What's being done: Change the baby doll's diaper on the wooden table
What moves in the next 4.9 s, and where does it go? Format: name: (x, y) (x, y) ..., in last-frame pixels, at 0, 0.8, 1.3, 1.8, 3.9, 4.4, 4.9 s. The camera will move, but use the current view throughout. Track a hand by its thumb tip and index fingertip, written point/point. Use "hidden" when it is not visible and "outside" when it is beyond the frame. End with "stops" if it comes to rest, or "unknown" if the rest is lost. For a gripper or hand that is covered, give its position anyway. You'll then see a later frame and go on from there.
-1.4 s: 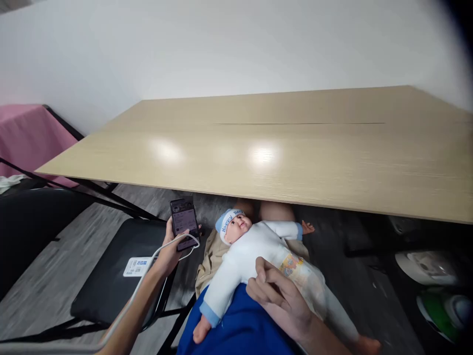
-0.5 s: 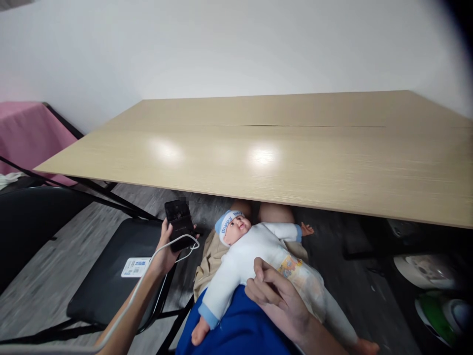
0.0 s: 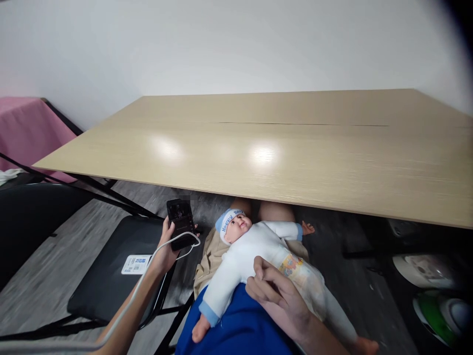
baby doll in white outfit: (265, 251) (265, 251) (265, 251) (265, 251) (265, 254) (260, 257) (259, 263)
white disposable diaper: (303, 277) (303, 277) (303, 277) (301, 275) hidden hidden (293, 230)
black smartphone: (181, 222) hidden hidden (165, 236) (166, 244) stops
right hand: (257, 276)/(259, 280) (257, 275)/(260, 281) (256, 283)/(258, 289) (290, 290)/(291, 307) unknown

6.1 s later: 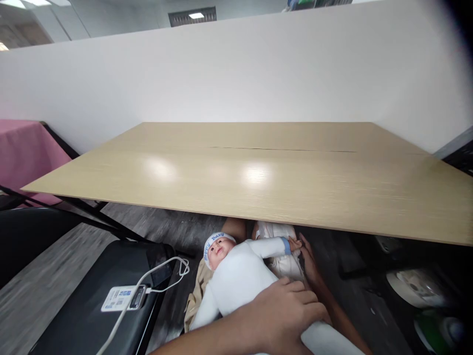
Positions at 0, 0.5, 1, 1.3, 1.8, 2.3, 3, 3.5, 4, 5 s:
baby doll in white outfit: (253, 284) (254, 285) (255, 288) (253, 290) (253, 301) (288, 329) (286, 232) (271, 184) (265, 152) (263, 137)
left hand: (323, 351)/(324, 322) outside/(324, 324) outside/(331, 342) outside/(328, 347) outside (234, 343)/(224, 296) (248, 209)/(244, 192) (238, 175)/(229, 172) (238, 151)/(229, 146) (243, 149)/(241, 142)

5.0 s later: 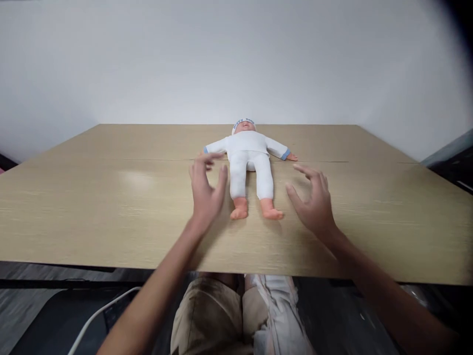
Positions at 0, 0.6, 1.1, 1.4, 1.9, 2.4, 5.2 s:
white disposable diaper: (281, 316) (278, 316) outside outside (275, 328) (274, 314) (247, 192)
left hand: (224, 178)/(221, 168) (274, 307)/(262, 303) outside outside (272, 336)/(259, 325) (266, 320)/(257, 317) (232, 191)/(240, 181)
right hand: (292, 190)/(297, 172) (296, 318)/(293, 313) outside outside/(313, 340) (294, 336)/(307, 313) (244, 264)/(237, 235) (278, 186)/(263, 177)

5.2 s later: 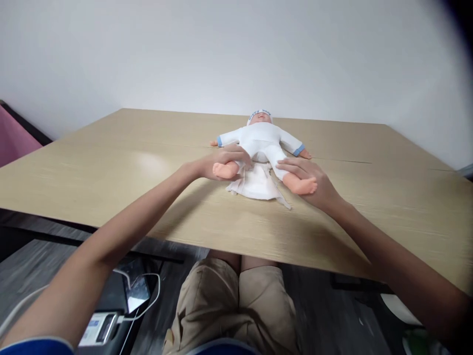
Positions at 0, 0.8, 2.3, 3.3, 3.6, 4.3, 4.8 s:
baby doll in white outfit: (261, 141) (261, 145) (259, 158) stops
white disposable diaper: (256, 181) (256, 181) (263, 148) (260, 172) (259, 172) (260, 180) (259, 179)
left hand: (243, 178)/(253, 169) (235, 180)/(247, 177) (251, 131)/(253, 135) unknown
right hand: (290, 178)/(276, 168) (292, 188)/(279, 181) (279, 137)/(274, 138) (280, 165)/(278, 150) (292, 181)/(287, 175) (295, 178)/(312, 189) (264, 147)/(276, 161)

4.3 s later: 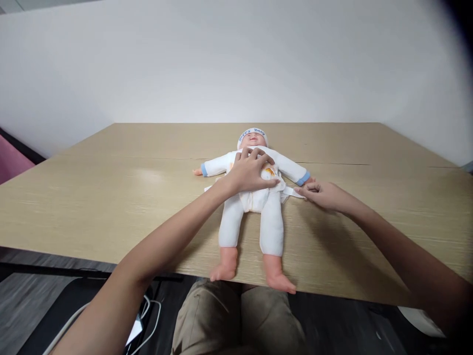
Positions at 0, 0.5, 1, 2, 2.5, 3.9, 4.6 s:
left hand: (277, 182)/(273, 165) (276, 183)/(271, 158) (239, 168)/(239, 156) (244, 158)/(239, 169) (234, 162)/(230, 163) (250, 210)/(246, 206) (249, 209)/(238, 194)
right hand: (293, 188)/(311, 198) (256, 159)/(271, 171) (268, 183)/(256, 162) (237, 168)/(248, 176) (252, 164)/(254, 165) (258, 218)/(258, 209) (261, 205)/(278, 199)

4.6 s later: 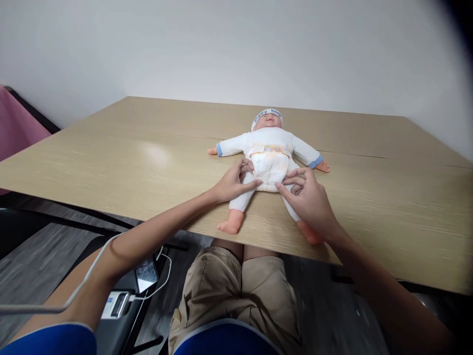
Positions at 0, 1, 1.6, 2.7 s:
baby doll in white outfit: (269, 151) (269, 151) (269, 151) (302, 207)
white disposable diaper: (269, 170) (269, 171) (267, 169) (319, 245)
left hand: (263, 183)/(252, 171) (258, 173)/(252, 175) (253, 171)/(250, 172) (251, 199)/(236, 186)
right hand: (275, 181)/(291, 178) (280, 183)/(280, 185) (278, 185)/(279, 186) (330, 185)/(323, 170)

